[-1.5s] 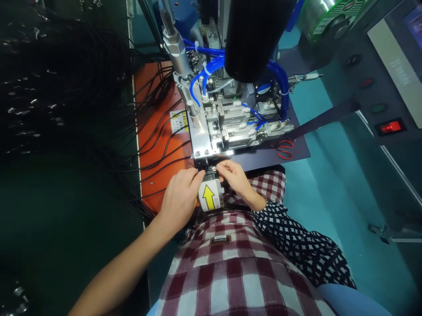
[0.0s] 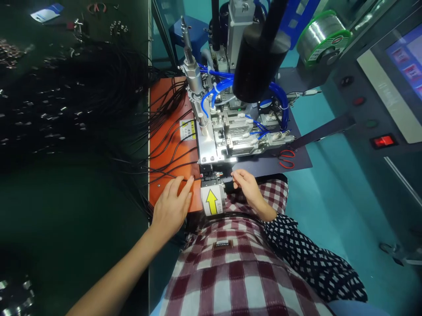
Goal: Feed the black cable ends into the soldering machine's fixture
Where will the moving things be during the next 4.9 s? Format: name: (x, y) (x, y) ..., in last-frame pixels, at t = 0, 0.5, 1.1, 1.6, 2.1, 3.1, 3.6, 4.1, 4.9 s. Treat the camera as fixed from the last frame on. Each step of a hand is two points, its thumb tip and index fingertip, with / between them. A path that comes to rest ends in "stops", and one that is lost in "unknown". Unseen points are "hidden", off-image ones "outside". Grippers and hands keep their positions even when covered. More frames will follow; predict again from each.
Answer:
black cable: (197, 179) (187, 163) stops
black cable: hidden (172, 198) (195, 197) (211, 194) (210, 198) (220, 191) (218, 189) (214, 192) (215, 187)
left hand: (189, 194)/(191, 179) (173, 200)/(181, 198) (180, 202)/(186, 197) (199, 198)/(207, 193) (207, 206)/(212, 198) (217, 196)/(222, 194) (215, 194)/(220, 195) (217, 188)/(214, 195) (216, 187)/(215, 189)
right hand: (233, 171)/(231, 177) (240, 176)/(239, 180) (217, 205)/(215, 190) (227, 200)/(225, 197) (217, 197)/(216, 197) (232, 186)/(231, 190) (221, 190)/(223, 192) (216, 194)/(219, 199) (220, 187)/(218, 186)

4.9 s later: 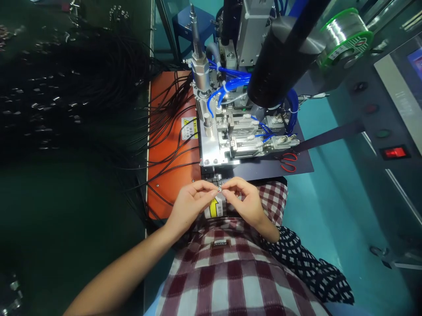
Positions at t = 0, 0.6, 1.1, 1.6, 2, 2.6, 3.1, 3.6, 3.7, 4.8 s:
black cable: (218, 190) (217, 193) (216, 191) (216, 191) (216, 193) (215, 192) (215, 192) (215, 192) (215, 192) (213, 182)
left hand: (219, 191)/(218, 192) (219, 193)/(217, 192) (217, 191)/(216, 189) (218, 192)/(216, 192) (218, 192)/(215, 194) (217, 192)/(213, 194) (216, 191)/(213, 194) (216, 192)/(213, 195) (217, 191)/(214, 195) (205, 190)/(213, 186)
right hand: (223, 191)/(221, 190) (223, 191)/(221, 194) (219, 193)/(221, 194) (223, 192)/(222, 196) (217, 195)/(218, 197) (218, 192)/(219, 193) (217, 191)/(219, 194) (219, 192)/(220, 195) (220, 190)/(220, 192) (225, 179)/(227, 185)

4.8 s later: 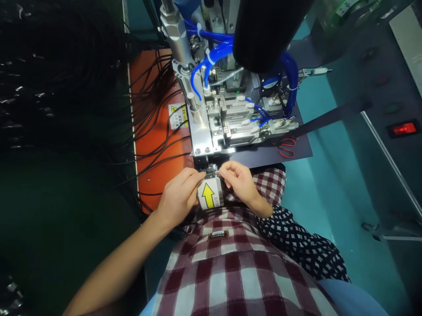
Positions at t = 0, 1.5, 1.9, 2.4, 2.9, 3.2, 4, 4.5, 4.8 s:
right hand: (219, 168)/(222, 174) (217, 165)/(220, 170) (217, 165)/(219, 170) (216, 164)/(218, 168) (220, 161)/(219, 166) (216, 163)/(216, 166) (218, 170)/(218, 174) (220, 164)/(221, 168) (217, 163)/(219, 169)

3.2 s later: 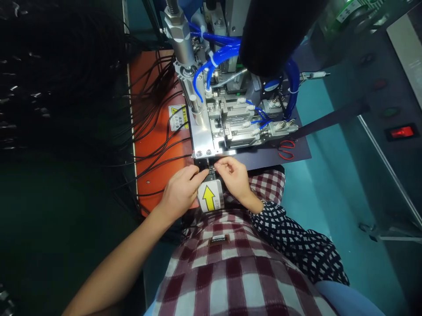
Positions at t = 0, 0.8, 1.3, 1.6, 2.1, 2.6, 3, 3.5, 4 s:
black cable: (209, 171) (210, 172) (208, 172) (208, 172) (212, 171) (213, 170) (191, 176) (190, 174) (179, 156)
left hand: (198, 178)/(207, 171) (199, 178)/(208, 172) (197, 177)/(207, 173) (196, 180)/(205, 172) (203, 180)/(212, 171) (204, 180)/(212, 170) (187, 198)/(185, 177) (182, 195)/(183, 175) (167, 175)/(179, 166)
right hand: (216, 165)/(216, 168) (218, 172)/(219, 176) (221, 166)/(221, 170) (217, 165)/(219, 171) (217, 165)/(219, 171) (218, 165)/(219, 170) (217, 165)/(219, 171) (234, 163)/(230, 169) (243, 167)/(242, 172)

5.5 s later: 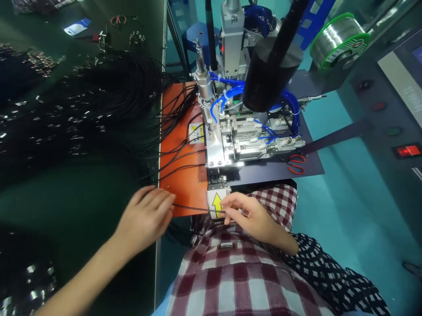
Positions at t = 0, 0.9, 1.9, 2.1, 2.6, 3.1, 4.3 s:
black cable: (196, 209) (223, 192) (217, 193) stops
left hand: (174, 206)/(180, 199) (219, 197)/(224, 197) (218, 188)/(217, 192) (222, 193)/(220, 192) (222, 192)/(219, 196) stops
right hand: (225, 209)/(219, 207) (236, 186)/(230, 191) (220, 193)/(223, 197) (222, 193)/(224, 196) (225, 194)/(225, 194) (221, 192)/(223, 195) (221, 190)/(221, 192)

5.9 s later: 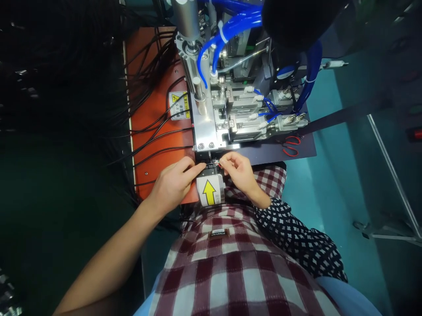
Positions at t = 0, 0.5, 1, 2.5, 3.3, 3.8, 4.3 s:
black cable: (208, 165) (206, 165) (206, 165) (205, 165) (207, 166) (207, 166) (207, 180)
left hand: (193, 170)/(204, 165) (194, 170)/(202, 165) (193, 170)/(203, 166) (193, 170)/(202, 165) (195, 170)/(201, 165) (193, 170)/(201, 165) (205, 186)/(207, 177)
right hand: (220, 160)/(223, 165) (221, 159)/(222, 165) (220, 159)/(222, 165) (220, 159)/(223, 166) (225, 158)/(226, 164) (219, 160)/(221, 164) (221, 174)/(224, 179)

